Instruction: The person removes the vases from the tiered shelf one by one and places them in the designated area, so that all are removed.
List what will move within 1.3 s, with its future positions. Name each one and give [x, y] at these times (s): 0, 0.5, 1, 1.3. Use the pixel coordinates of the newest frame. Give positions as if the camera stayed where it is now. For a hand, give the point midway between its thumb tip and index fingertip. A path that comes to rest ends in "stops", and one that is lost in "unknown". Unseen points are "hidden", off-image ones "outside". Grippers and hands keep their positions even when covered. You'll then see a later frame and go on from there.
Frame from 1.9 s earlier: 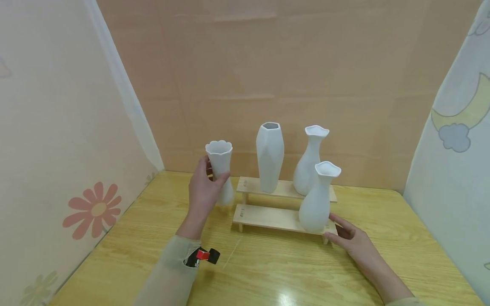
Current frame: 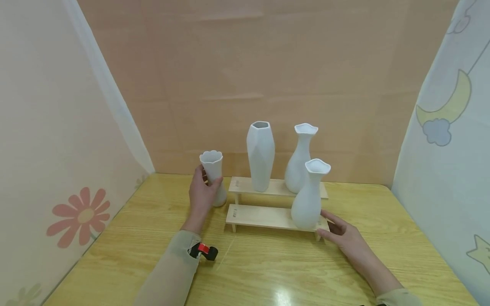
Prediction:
left hand: [216, 171] [213, 167] [207, 157] [213, 153]

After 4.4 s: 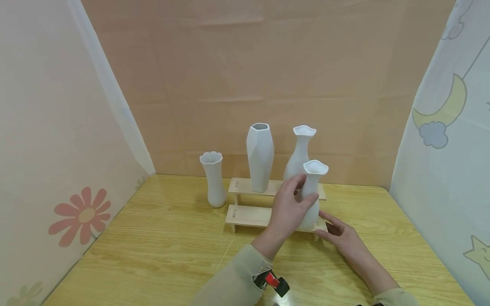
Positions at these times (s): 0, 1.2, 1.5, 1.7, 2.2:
white bulbous vase with narrow neck: [309, 196] [309, 196] [309, 193] [307, 192] [277, 193]
left hand: [320, 186] [318, 185] [319, 184] [317, 183] [284, 183]

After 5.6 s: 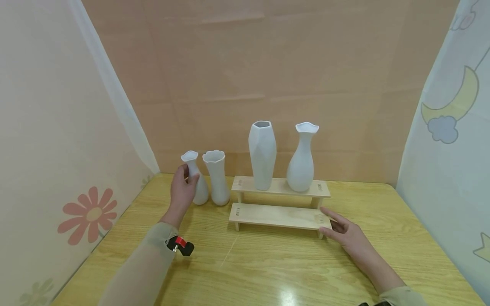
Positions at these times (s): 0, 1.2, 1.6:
left hand: [195, 170] [180, 155] [199, 146]

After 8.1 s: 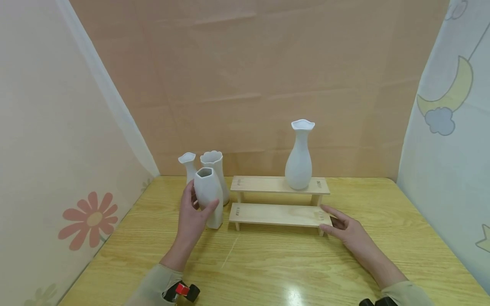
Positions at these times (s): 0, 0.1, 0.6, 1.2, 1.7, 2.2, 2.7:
left hand: [210, 190] [211, 191] [210, 191] [211, 191] [211, 192] [203, 187] [202, 175]

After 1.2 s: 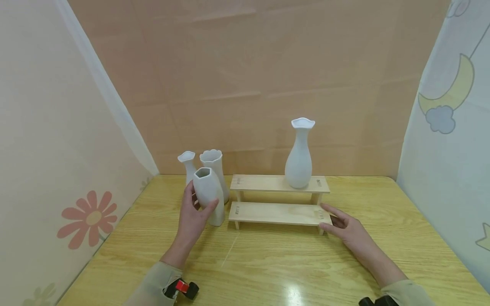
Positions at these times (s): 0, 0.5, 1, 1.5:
left hand: [210, 190] [210, 191] [202, 186] [202, 174]

